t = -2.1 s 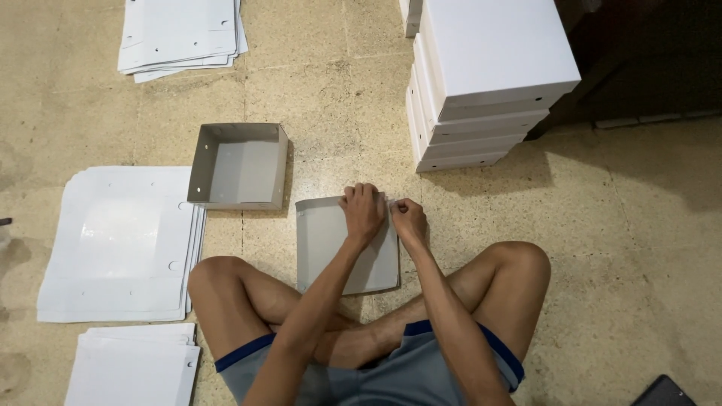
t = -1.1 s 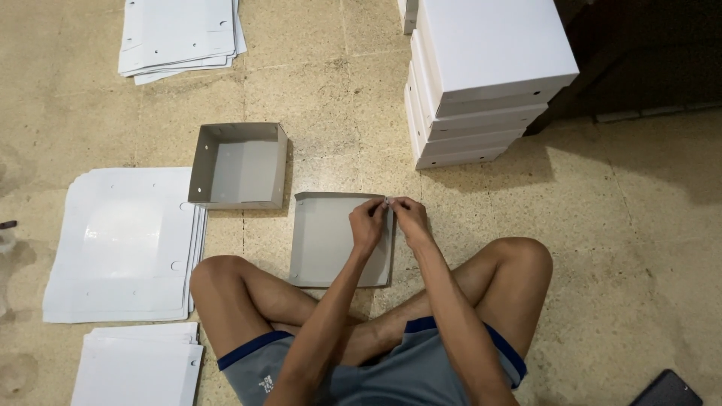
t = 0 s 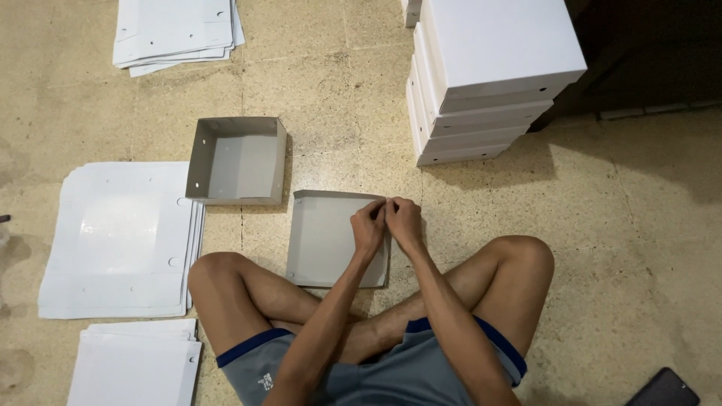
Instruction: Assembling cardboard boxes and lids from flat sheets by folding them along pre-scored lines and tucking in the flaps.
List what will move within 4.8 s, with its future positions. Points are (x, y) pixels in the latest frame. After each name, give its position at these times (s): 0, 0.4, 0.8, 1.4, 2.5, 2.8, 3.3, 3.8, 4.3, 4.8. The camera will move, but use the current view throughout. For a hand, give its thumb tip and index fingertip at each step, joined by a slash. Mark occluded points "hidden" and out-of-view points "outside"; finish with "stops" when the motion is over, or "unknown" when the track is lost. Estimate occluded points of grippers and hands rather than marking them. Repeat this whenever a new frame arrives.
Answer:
shallow gray cardboard box lid: (338, 239) (337, 239) (339, 236) (342, 236) (369, 201) (354, 194) (358, 195) (348, 192) (336, 194) (333, 192)
left hand: (385, 207)/(388, 200) (386, 214)/(387, 206) (381, 220)/(387, 210) (382, 226)/(387, 213) (358, 260)/(366, 251) (329, 243)/(329, 231) (409, 233)/(406, 221) (388, 223)/(386, 228) (373, 228)/(373, 230) (365, 232)/(369, 228)
right hand: (392, 201)/(387, 217) (387, 204)/(386, 216) (391, 213)/(394, 222) (393, 210)/(394, 220) (425, 212)/(441, 203) (416, 210)/(421, 206) (406, 222)/(411, 225) (393, 219)/(396, 223) (380, 226)/(378, 233) (377, 228)/(374, 230)

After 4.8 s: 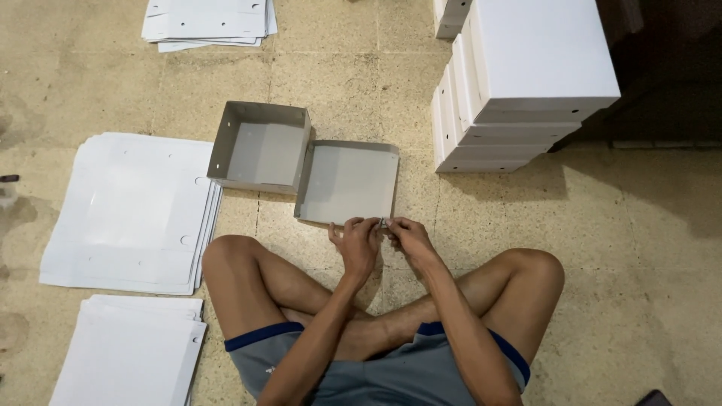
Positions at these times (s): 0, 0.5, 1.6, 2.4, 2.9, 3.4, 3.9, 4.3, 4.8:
shallow gray cardboard box lid: (347, 184) (347, 183) (345, 185) (348, 188) (345, 190) (348, 192) (359, 200) stops
left hand: (376, 226)/(379, 223) (375, 225)/(378, 223) (376, 226)/(379, 226) (378, 233)/(381, 231) (377, 236)/(380, 232) (377, 238)/(380, 236) (333, 218)/(323, 208) (318, 233)/(314, 229) (321, 236)/(317, 232)
right hand: (387, 223)/(384, 226) (386, 223)/(382, 224) (383, 228)/(380, 230) (386, 231)/(382, 237) (384, 228)/(380, 244) (383, 232)/(387, 244) (390, 240)/(400, 249) (401, 238)/(406, 247) (397, 239)/(407, 243)

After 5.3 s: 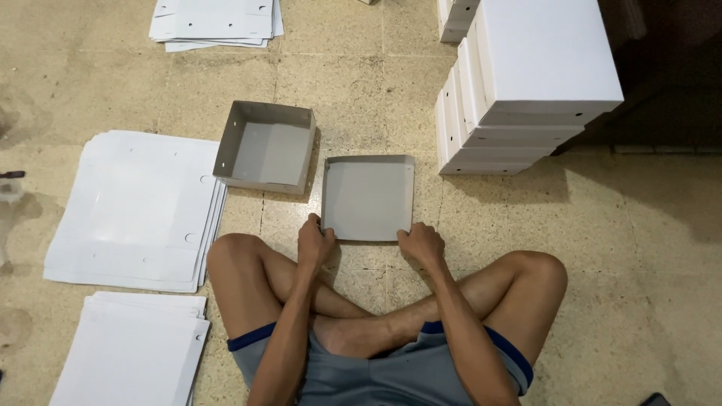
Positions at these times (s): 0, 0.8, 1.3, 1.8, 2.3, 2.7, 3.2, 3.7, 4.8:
shallow gray cardboard box lid: (368, 198) (367, 205) (369, 226) (371, 220) (370, 214) (369, 215) (369, 223) (371, 234) (372, 239)
left hand: (327, 230)/(321, 226) (329, 238)/(321, 237) (344, 231)/(326, 222) (408, 185)/(416, 172) (410, 173)/(411, 172) (408, 168)/(407, 170) (403, 175)/(403, 169) (408, 192)/(406, 188) (413, 206)/(413, 204)
right hand: (404, 236)/(409, 246) (400, 242)/(411, 245) (414, 255)/(429, 268) (421, 214)/(419, 215) (415, 216)/(415, 215) (416, 216)/(415, 217) (412, 221)/(414, 219) (410, 220)/(413, 219) (417, 207)/(415, 211)

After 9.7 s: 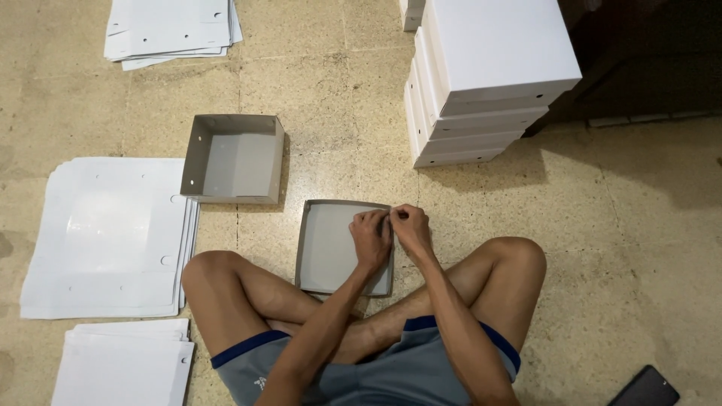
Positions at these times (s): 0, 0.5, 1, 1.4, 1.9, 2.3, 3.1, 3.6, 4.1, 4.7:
shallow gray cardboard box lid: (345, 248) (346, 249) (355, 251) (358, 249) (363, 251) stops
left hand: (390, 219)/(391, 215) (385, 227)/(390, 223) (317, 221)/(297, 204) (311, 210)/(316, 197) (313, 214)/(326, 206) (316, 216)/(326, 211) stops
right hand: (395, 213)/(390, 216) (391, 214)/(393, 219) (397, 216)/(400, 218) (394, 210)/(398, 211) (399, 205)/(385, 202) (401, 207)/(388, 203) stops

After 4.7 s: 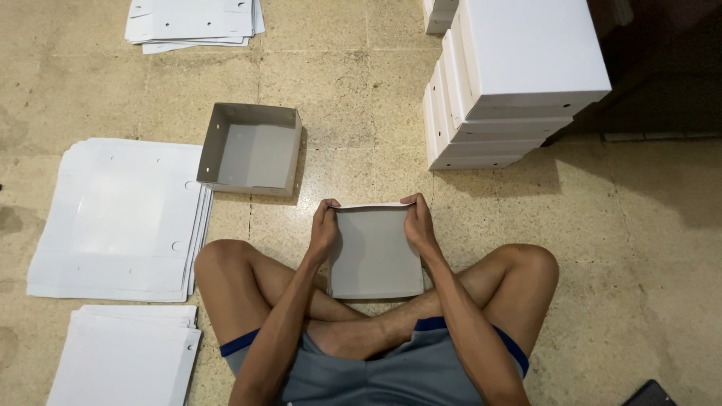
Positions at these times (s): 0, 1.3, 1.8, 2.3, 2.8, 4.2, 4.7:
shallow gray cardboard box lid: (376, 251) (366, 229) (374, 196) (369, 180) (367, 181) (368, 175) (376, 167)
left hand: (329, 211)/(340, 207) (326, 202)/(315, 191) (334, 215)/(334, 203) (330, 216)/(337, 208) (328, 214)/(323, 191) (330, 202)/(328, 192) (324, 199)/(322, 194)
right hand: (415, 209)/(402, 205) (398, 215)/(403, 202) (406, 203)/(413, 198) (408, 217)/(411, 203) (406, 215)/(410, 197) (404, 201)/(408, 187) (424, 193)/(422, 184)

